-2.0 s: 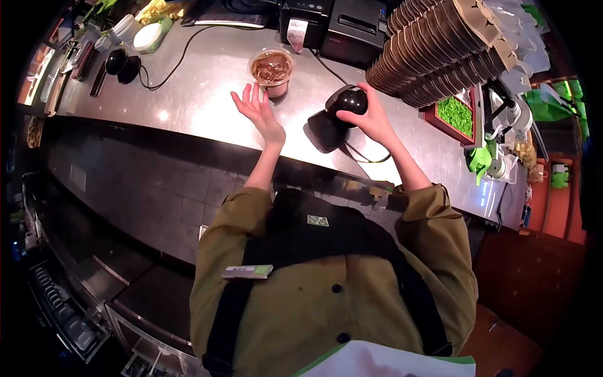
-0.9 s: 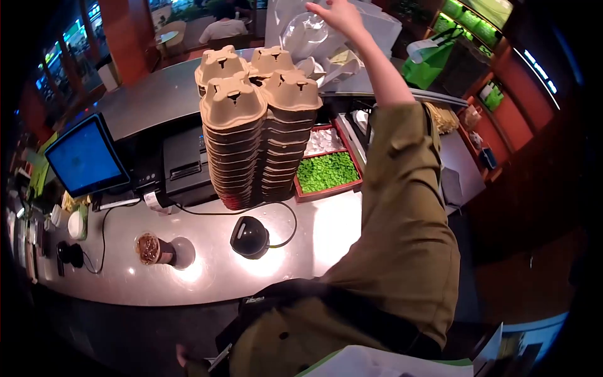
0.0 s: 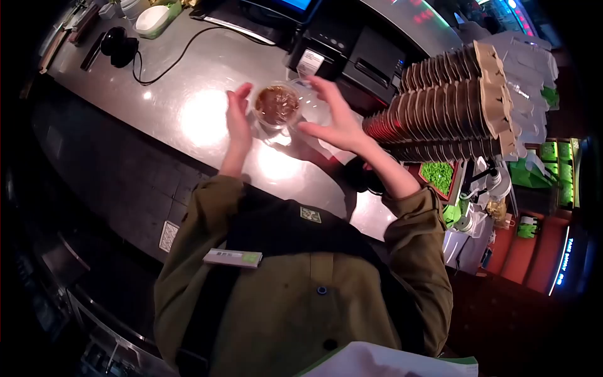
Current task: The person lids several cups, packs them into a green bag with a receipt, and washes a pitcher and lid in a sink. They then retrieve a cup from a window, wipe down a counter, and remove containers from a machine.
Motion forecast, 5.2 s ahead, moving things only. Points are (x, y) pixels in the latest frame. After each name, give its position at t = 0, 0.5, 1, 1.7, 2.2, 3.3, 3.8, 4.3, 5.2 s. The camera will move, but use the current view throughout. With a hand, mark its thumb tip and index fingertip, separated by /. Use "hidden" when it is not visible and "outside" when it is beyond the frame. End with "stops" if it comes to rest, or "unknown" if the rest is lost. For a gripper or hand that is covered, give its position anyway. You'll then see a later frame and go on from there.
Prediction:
clear plastic cup of iced dark drink: (277, 107) (278, 109) (278, 109) (297, 101) (480, 11) outside (460, 8) hidden hidden
clear dome lid: (281, 102) (252, 89) (254, 84) (323, 97) (494, 13) outside outside hidden hidden
left hand: (228, 93)/(248, 85) (245, 90)/(270, 85) (253, 85)/(271, 85) (303, 124)/(270, 81) (456, 11)/outside outside (414, 21)/outside (227, 340)/(225, 341) (123, 342)/(124, 346)
right hand: (307, 125)/(317, 77) (269, 127)/(265, 77) (269, 124)/(263, 77) (530, 168)/(543, 161) (553, 123)/(554, 122) unknown

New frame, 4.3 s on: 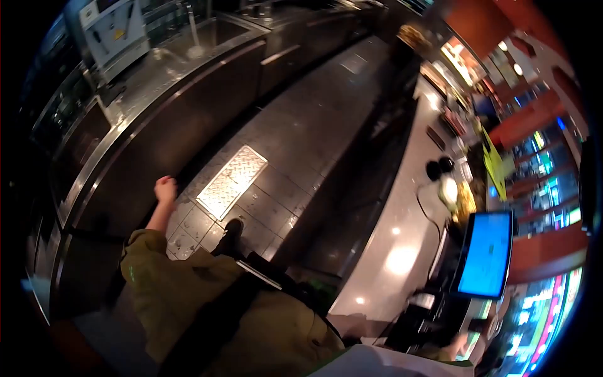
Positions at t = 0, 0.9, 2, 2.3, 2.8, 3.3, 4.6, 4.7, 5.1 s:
clear plastic shaker bottle: hidden (198, 50) (201, 60) (198, 54) (208, 47) (221, 40) hidden hidden hidden
left hand: (174, 180)/(172, 176) (201, 54)/(196, 52) (203, 63)/(199, 64) (201, 56)/(197, 58) (190, 51)/(195, 57) (215, 39)/(221, 40) (224, 53)/(219, 55) (223, 55)/(220, 56) (209, 67)/(207, 68)
right hand: (473, 318)/(477, 317) (273, 35)/(276, 31) (199, 71)/(200, 74) (204, 49)/(208, 55) (208, 34)/(215, 40) (251, 11)/(256, 14) (247, 10)/(246, 11) (246, 12)/(245, 13) (218, 28)/(215, 35)

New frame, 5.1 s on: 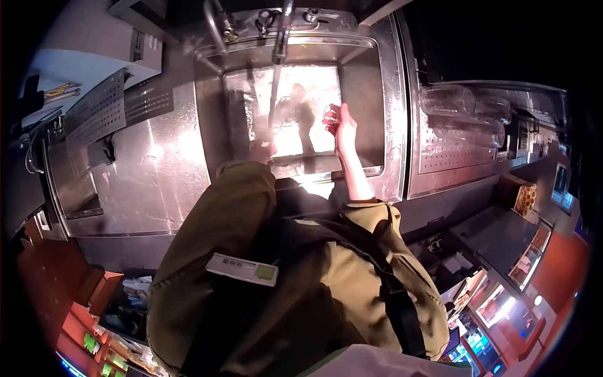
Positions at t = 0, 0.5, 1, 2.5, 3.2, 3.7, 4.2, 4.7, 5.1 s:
clear plastic shaker bottle: hidden (261, 130) (312, 140) hidden hidden hidden hidden hidden hidden
clear square blender pitcher: hidden hidden hidden hidden (85, 157) (85, 157) (90, 154) (74, 159) (76, 180)
left hand: (277, 144)/(275, 140) (258, 127)/(249, 127) (315, 133)/(314, 117) (368, 169)/(361, 150) (147, 281)/(143, 274) (81, 201)/(82, 198) (101, 162)/(101, 158) (77, 171)/(78, 163) (68, 167)/(74, 165)
right hand: (346, 105)/(330, 107) (282, 99)/(286, 104) (313, 33)/(328, 32) (402, 178)/(406, 154) (117, 228)/(109, 210) (70, 178)/(69, 159) (55, 133)/(51, 125) (58, 134)/(49, 129) (61, 166)/(69, 171)

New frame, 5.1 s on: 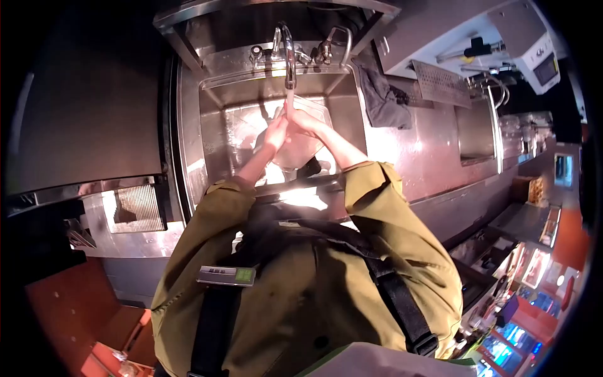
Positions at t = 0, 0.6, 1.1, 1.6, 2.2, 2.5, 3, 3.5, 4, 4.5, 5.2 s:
clear square blender pitcher: (300, 139) (299, 126) (303, 120) (292, 116) (285, 120) (298, 131) (275, 158) (310, 136) (302, 121) (225, 141) (236, 131)
black square pitcher lid: (303, 170) (303, 170) (303, 170) (303, 170) (318, 137) (326, 116) (333, 119) (346, 108) (344, 118) (278, 132) (286, 150)
left hand: (285, 117)/(290, 120) (293, 128)/(288, 119) (281, 129)/(278, 118) (275, 128)/(269, 117) (263, 137)/(258, 126) (285, 150)/(281, 130) (299, 172)/(295, 155) (292, 138)/(293, 137) (280, 135)/(274, 118) (208, 177)/(197, 152) (207, 143)/(203, 133)
right hand: (282, 107)/(279, 123) (292, 105)/(289, 110) (306, 63)/(306, 60) (325, 133)/(326, 134) (303, 151)/(302, 145) (327, 114)/(329, 109) (338, 118)/(339, 110) (355, 115)/(357, 105) (350, 116)/(353, 109) (290, 133)/(287, 131) (289, 132)/(288, 137)

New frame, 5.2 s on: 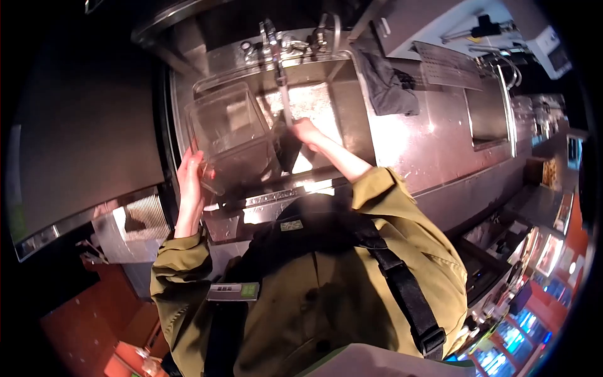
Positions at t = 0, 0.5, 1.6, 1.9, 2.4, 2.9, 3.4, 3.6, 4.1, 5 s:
clear square blender pitcher: (231, 135) (290, 147) (355, 159) (486, 213) (557, 134) (548, 60) hidden hidden hidden hidden
black square pitcher lid: (287, 146) hidden (481, 111) (547, 236) (575, 129) hidden hidden hidden hidden hidden
dark gray cleaning cloth: (388, 83) (388, 83) (388, 83) (388, 83) (388, 83) (388, 83) (388, 83) (387, 94) (439, 163) (518, 141)
left hand: (201, 152)/(197, 141) (295, 149)/(293, 123) (303, 164)/(307, 171) (486, 209)/(486, 188) (563, 125)/(562, 114) unknown
right hand: (289, 127)/(289, 132) (301, 62)/(304, 54) (451, 144)/(456, 134) (531, 229)/(537, 226) (568, 203)/(574, 203) (534, 192)/(536, 188) (517, 151)/(517, 146) (513, 145)/(510, 141) (515, 162)/(513, 159) (534, 155)/(533, 153)

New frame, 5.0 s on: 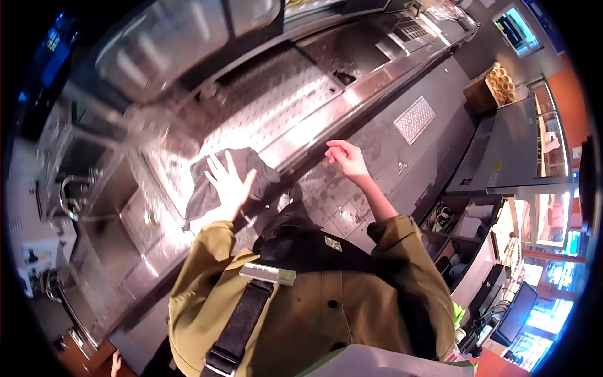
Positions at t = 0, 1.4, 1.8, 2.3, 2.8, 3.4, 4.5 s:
dark gray cleaning cloth: (229, 181) hidden (265, 84) (247, 102) stops
steel ice bin lid: (316, 55) (360, 35) (364, 41) stops
narrow clear container with white lid: hidden outside outside outside outside (349, 50) (239, 153)
left hand: (257, 172)/(228, 151) (330, 5)/outside (293, 56)/(276, 50) (313, 67)/(304, 61) (310, 100)/(305, 93) (358, 65)/(387, 30) (255, 159)/(243, 114)
right hand: (333, 148)/(329, 143) (353, 68)/(358, 72) (356, 69)/(363, 75) outside outside/(365, 3) (395, 78)/(392, 89) outside

